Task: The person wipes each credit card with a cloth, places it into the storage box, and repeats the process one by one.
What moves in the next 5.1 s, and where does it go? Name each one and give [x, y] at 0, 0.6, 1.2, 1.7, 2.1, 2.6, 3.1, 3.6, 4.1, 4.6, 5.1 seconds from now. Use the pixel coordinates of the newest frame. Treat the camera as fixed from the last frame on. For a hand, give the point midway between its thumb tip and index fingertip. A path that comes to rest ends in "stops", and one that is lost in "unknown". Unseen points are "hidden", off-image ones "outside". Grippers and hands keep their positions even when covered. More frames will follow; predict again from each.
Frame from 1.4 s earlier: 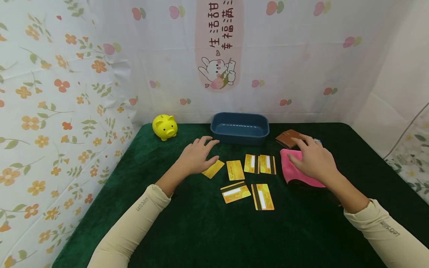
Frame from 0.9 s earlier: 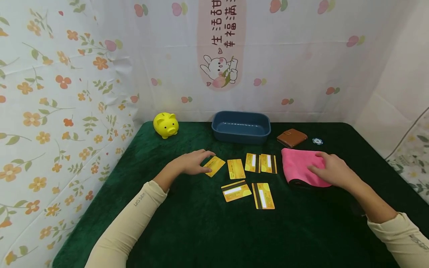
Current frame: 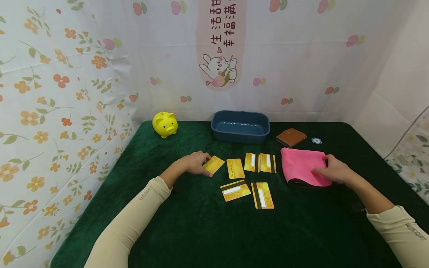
pink cleaning cloth: [304, 166] [304, 164] [302, 165] [300, 163] [299, 164] [298, 158] [291, 154] [278, 154] [276, 156] [275, 154] [280, 142]
gold credit card: [213, 165] [215, 167] [221, 171] [228, 165] [235, 162] [237, 156] [239, 154] [244, 156] [247, 154] [246, 151] [240, 146]
left hand: [214, 167] [214, 168] [219, 171] [226, 165] [232, 161] [234, 157] [237, 157] [240, 156] [239, 151] [238, 151] [232, 146]
right hand: [323, 165] [327, 165] [322, 156] [310, 159] [308, 158] [311, 151] [306, 148] [292, 152] [288, 154] [291, 152] [304, 144]

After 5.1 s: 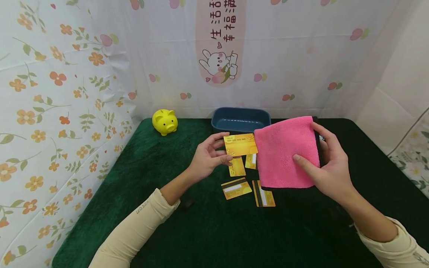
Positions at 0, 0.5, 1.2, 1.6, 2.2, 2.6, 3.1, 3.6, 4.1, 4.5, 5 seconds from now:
pink cleaning cloth: [286, 153] [291, 150] [280, 152] [276, 151] [272, 152] [276, 150] [286, 149] [275, 160] [275, 158] [268, 161] [264, 170]
gold credit card: [241, 144] [238, 142] [239, 147] [242, 146] [248, 147] [250, 146] [247, 145] [245, 148] [244, 148] [239, 150] [237, 145]
left hand: [233, 144] [232, 143] [235, 147] [237, 147] stops
right hand: [306, 142] [313, 139] [304, 139] [293, 141] [273, 145] [280, 141] [295, 141] [279, 149] [279, 147] [270, 151] [265, 162]

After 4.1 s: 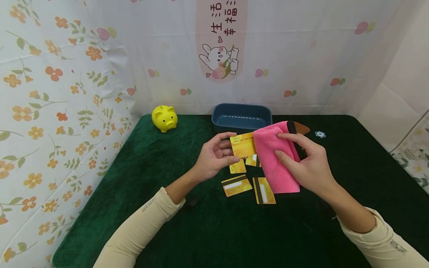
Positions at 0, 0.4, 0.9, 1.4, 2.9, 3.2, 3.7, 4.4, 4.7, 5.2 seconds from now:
pink cleaning cloth: [277, 156] [269, 160] [265, 168] [263, 167] [283, 154] [283, 158] stops
gold credit card: [245, 146] [239, 148] [237, 143] [238, 141] [244, 140] [242, 137] [240, 133] [241, 139] [242, 140] [245, 141]
left hand: [240, 147] [241, 148] [240, 147] [239, 146] [236, 141] [233, 139] [229, 136] [229, 139] stops
right hand: [281, 145] [272, 150] [266, 161] [263, 161] [287, 143] [287, 148] [288, 151] stops

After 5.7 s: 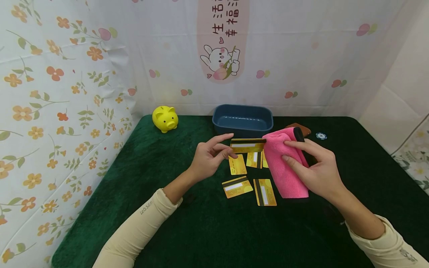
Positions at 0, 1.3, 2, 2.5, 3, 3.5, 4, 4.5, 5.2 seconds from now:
pink cleaning cloth: [286, 162] [286, 161] [286, 162] [287, 164] [282, 166] [272, 166] [263, 164] [264, 173] [276, 174]
gold credit card: [247, 146] [248, 147] [247, 147] [244, 147] [246, 150] [242, 152] [237, 156] [239, 145] [245, 148]
left hand: [235, 143] [237, 149] [238, 150] [236, 149] [240, 150] [241, 150] [241, 150] [239, 149] [236, 147]
right hand: [290, 152] [291, 151] [290, 151] [292, 153] [286, 156] [275, 157] [265, 158] [266, 169] [276, 169]

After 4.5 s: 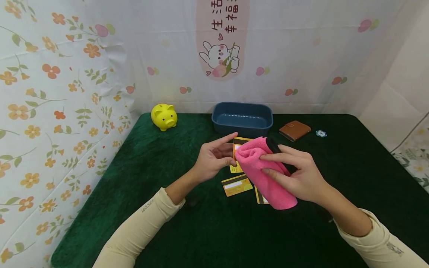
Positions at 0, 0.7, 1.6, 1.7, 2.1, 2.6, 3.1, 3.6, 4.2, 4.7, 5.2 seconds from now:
pink cleaning cloth: [265, 171] [277, 173] [285, 162] [284, 160] [278, 157] [281, 164] stops
gold credit card: [239, 144] [245, 146] [244, 147] [244, 147] [243, 146] [241, 133] [233, 123] [232, 116] [230, 110] [231, 123] [231, 123]
left hand: [239, 147] [235, 145] [235, 145] [236, 145] [236, 144] [231, 134] [225, 125] [226, 116] [226, 111] [223, 114] [222, 118]
right hand: [267, 167] [277, 167] [286, 153] [286, 151] [281, 149] [282, 157] stops

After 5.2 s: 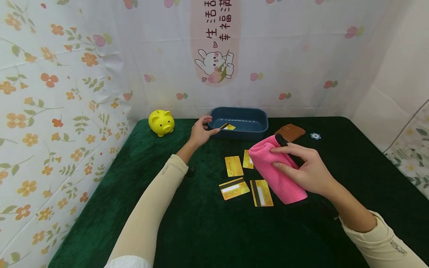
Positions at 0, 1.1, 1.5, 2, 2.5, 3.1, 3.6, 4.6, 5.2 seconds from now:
gold credit card: [234, 188] [234, 188] [234, 188] [234, 188] [234, 188] [233, 189] [233, 189] [230, 180] [233, 169]
left hand: [218, 123] [232, 150] [232, 161] [230, 178] [230, 187] [228, 191] [229, 192] [228, 181] [227, 167]

